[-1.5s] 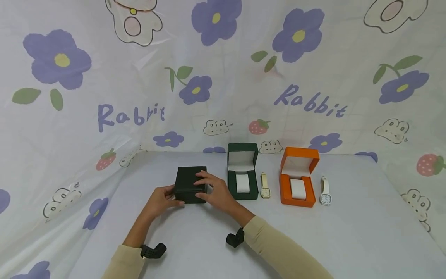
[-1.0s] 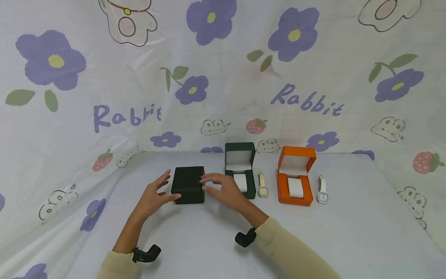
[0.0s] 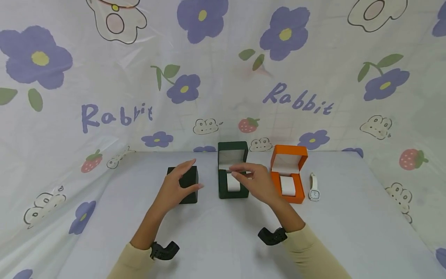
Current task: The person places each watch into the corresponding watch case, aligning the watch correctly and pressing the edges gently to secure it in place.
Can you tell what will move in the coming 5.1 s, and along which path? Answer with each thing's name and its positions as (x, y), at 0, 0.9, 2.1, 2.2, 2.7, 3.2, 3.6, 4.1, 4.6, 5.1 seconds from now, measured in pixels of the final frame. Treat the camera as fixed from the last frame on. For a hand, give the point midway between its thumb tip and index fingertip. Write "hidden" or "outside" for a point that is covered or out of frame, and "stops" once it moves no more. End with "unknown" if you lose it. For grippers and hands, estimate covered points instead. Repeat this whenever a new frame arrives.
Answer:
cream watch with gold square face: (255, 186) (255, 186) (255, 186) (255, 186) (254, 183) (254, 183) (256, 182) (255, 180) (256, 174) (258, 172)
left hand: (205, 170) (227, 175) (233, 175) (233, 176) (233, 177) (232, 181) (234, 179) stops
right hand: (234, 168) (255, 168) (254, 183) (254, 186) (255, 188) (254, 187) (256, 182) (256, 178) (255, 173) (257, 170)

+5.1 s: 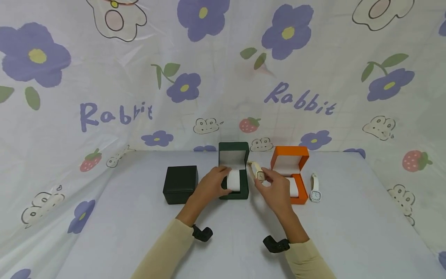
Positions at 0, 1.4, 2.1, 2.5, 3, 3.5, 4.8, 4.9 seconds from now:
cream watch with gold square face: (259, 174) (254, 168) (245, 172) (243, 171) (243, 171) (241, 172) (243, 177) (243, 177)
right hand: (258, 170) (252, 163) (244, 168) (246, 169) (246, 169) (245, 170) (246, 176) (245, 177)

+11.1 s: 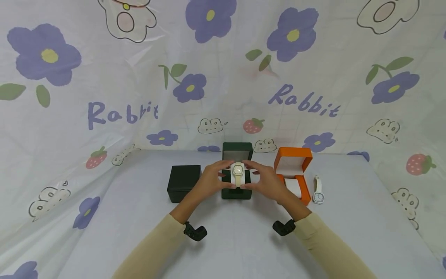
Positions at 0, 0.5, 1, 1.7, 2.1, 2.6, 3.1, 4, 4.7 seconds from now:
cream watch with gold square face: (238, 171) (237, 173) (236, 175) (236, 177) (235, 177) (235, 177) (235, 177) (236, 181) (236, 181)
left hand: (238, 170) (237, 172) (237, 175) (237, 176) (236, 176) (236, 176) (235, 175) (230, 178) (230, 178)
right hand: (243, 171) (242, 172) (242, 174) (241, 176) (241, 176) (241, 176) (242, 175) (249, 135) (241, 143)

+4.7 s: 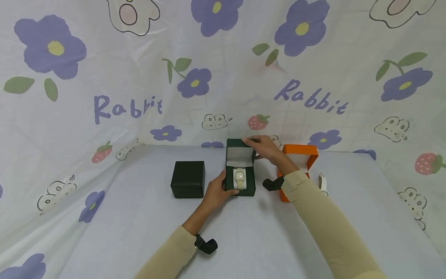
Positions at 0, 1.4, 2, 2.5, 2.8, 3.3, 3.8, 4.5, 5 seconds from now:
right hand: (245, 140) (244, 148) (245, 153) (245, 157) (245, 158) (245, 159) (245, 162) (244, 171) (244, 175)

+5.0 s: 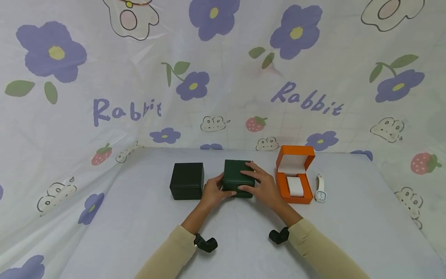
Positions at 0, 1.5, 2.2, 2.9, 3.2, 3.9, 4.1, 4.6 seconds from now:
left hand: (233, 177) (238, 171) (270, 180) (285, 179) (287, 180) (290, 180) stops
right hand: (242, 176) (266, 172) (308, 177) (324, 181) (318, 186) (317, 191) (317, 191) (317, 182)

